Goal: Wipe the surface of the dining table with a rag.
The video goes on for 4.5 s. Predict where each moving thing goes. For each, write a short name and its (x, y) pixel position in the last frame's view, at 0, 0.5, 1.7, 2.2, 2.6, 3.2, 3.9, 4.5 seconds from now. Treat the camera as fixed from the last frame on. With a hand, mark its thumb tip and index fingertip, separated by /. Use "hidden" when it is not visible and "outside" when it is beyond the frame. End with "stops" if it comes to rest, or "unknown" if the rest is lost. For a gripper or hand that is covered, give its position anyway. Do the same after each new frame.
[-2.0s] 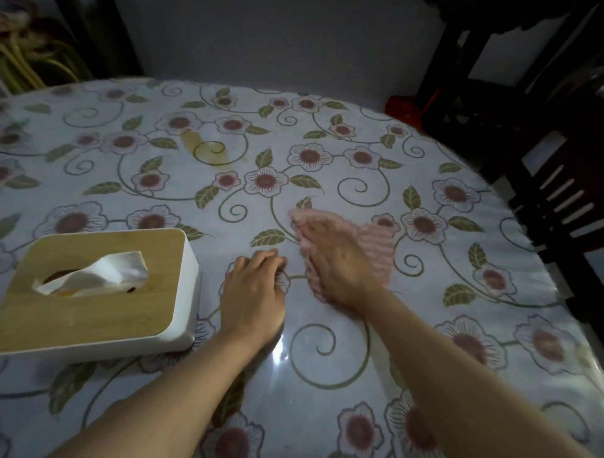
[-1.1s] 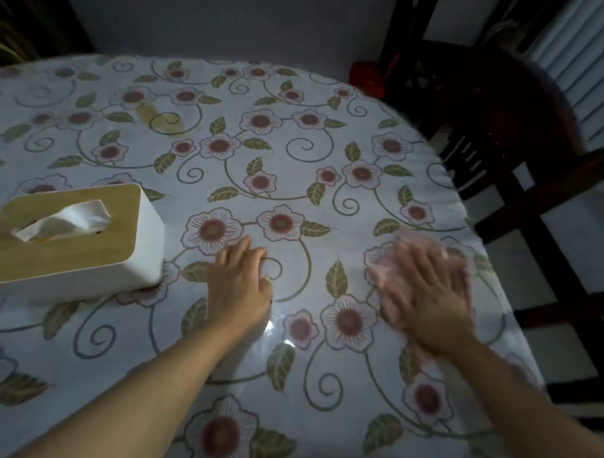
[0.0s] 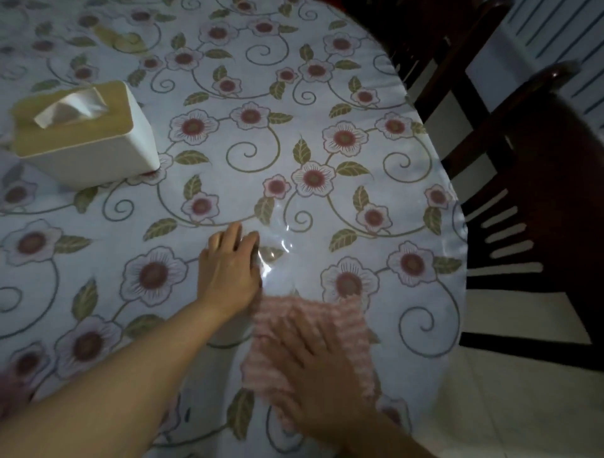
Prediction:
pink striped rag: (311, 351) (319, 389) (173, 299) (200, 242) (65, 266) (32, 289) outside outside
left hand: (254, 262)/(254, 234) (215, 353)/(220, 313) (24, 316)/(36, 294) outside/(4, 263) outside outside outside outside
right hand: (272, 385)/(269, 335) (266, 402)/(286, 349) (127, 294)/(156, 253) (166, 220)/(204, 196) (29, 282)/(36, 241) outside/(16, 261) outside outside

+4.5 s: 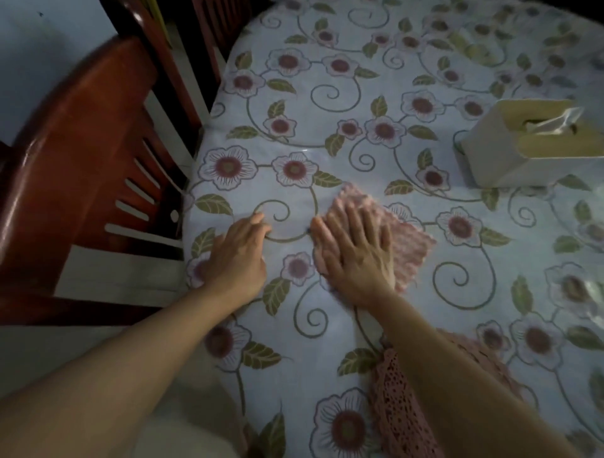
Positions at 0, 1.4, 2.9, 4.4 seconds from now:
pink striped rag: (376, 241) (285, 309) (264, 188) outside
left hand: (256, 253)/(267, 225) (234, 261)/(245, 247) (209, 87)/(236, 88) outside
right hand: (327, 245)/(323, 211) (249, 309)/(271, 264) (259, 187)/(290, 169) outside

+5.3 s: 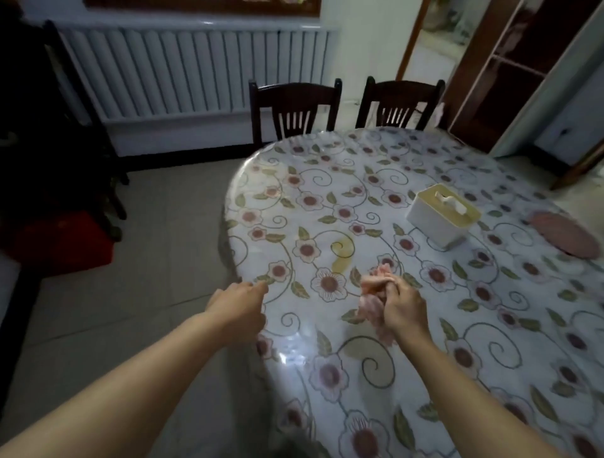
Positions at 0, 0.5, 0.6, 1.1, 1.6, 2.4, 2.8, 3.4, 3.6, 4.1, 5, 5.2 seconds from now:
pink striped rag: (377, 300) (344, 252) (344, 252) (339, 267) (331, 240) (304, 230) (290, 197) (270, 196) (271, 231) (275, 275) outside (436, 407)
left hand: (261, 308)/(267, 286) (291, 246)/(303, 232) (294, 245)/(306, 234) (309, 247)/(321, 231) (308, 223)/(317, 216) (275, 198)/(278, 198) (256, 191)/(261, 183) (249, 183)/(255, 173) (251, 204)/(260, 190) (281, 240)/(290, 234) (377, 330)/(398, 327) (399, 331)/(411, 324)
right hand: (392, 279)/(385, 268) (347, 246)/(359, 234) (347, 245)/(357, 235) (321, 267)/(321, 247) (315, 236)/(318, 217) (285, 230)/(290, 215) (277, 187)/(281, 184) (254, 193)/(259, 180) (257, 234)/(260, 218) (260, 270)/(271, 257) (486, 447)/(516, 454) (405, 378)/(429, 369)

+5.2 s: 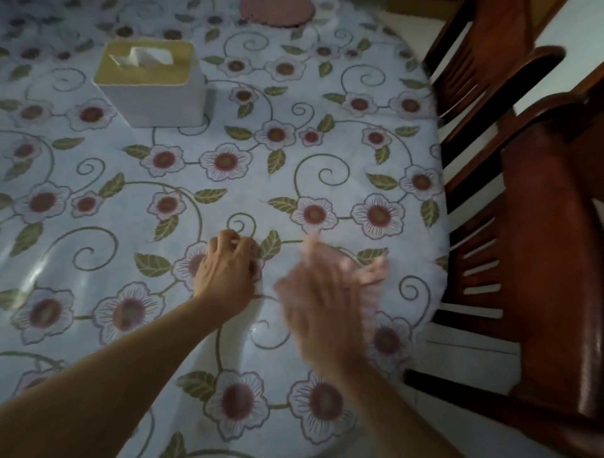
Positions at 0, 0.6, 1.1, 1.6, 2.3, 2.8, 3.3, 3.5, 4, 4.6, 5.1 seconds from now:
pink striped rag: (338, 288) (348, 199) (337, 180) (136, 250) outside (177, 368) outside outside (568, 116) (561, 24) outside
left hand: (249, 265)/(253, 242) (217, 210)/(224, 187) (152, 213)/(152, 188) (54, 247)/(56, 222) outside (44, 332)/(68, 270) (455, 438)/(431, 335) (525, 343)/(494, 251) (465, 125)/(426, 84) (544, 81)/(474, 60) outside
right hand: (297, 301)/(305, 262) (314, 192)/(319, 172) (314, 161)/(328, 138) (100, 267)/(77, 242) outside (154, 378)/(153, 331) outside/(597, 447) outside (596, 98)/(552, 71) outside outside

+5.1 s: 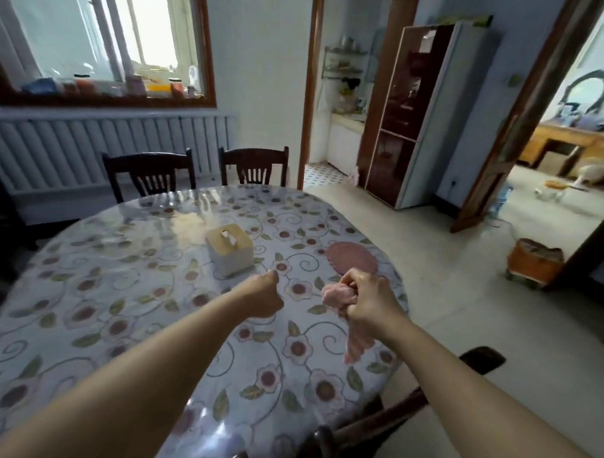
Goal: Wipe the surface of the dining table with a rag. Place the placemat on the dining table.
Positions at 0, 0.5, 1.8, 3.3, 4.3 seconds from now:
pink striped rag: (345, 310) (428, 270) (356, 199) (307, 195) (307, 195)
left hand: (279, 297)/(273, 277) (398, 256)/(388, 242) (356, 199)/(343, 198) (350, 231)/(342, 239) (363, 265)/(364, 279)
right hand: (347, 303)/(342, 290) (444, 254)/(434, 245) (369, 182)/(365, 184) (338, 219)/(324, 222) (347, 245)/(338, 248)

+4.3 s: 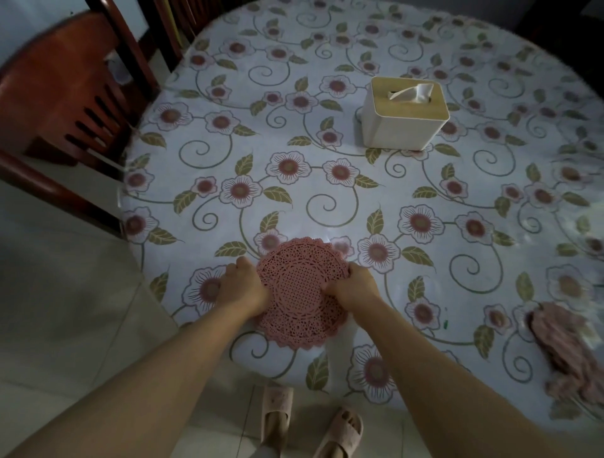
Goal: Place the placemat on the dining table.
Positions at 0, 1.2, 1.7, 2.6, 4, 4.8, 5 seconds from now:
stack of pink lace placemats: (301, 292) (532, 160) (574, 134) (494, 111) outside outside (599, 209)
pink lace placemat: hidden hidden outside (559, 97) (565, 115) stops
left hand: (266, 288)/(246, 271) (515, 154)/(514, 159) (570, 112)/(570, 119) (487, 105)/(472, 103) (581, 179)/(590, 159) (578, 198)/(563, 185) (583, 199)/(555, 189)
right hand: (320, 288)/(331, 276) (579, 145)/outside outside (559, 122)/(563, 109) outside outside outside

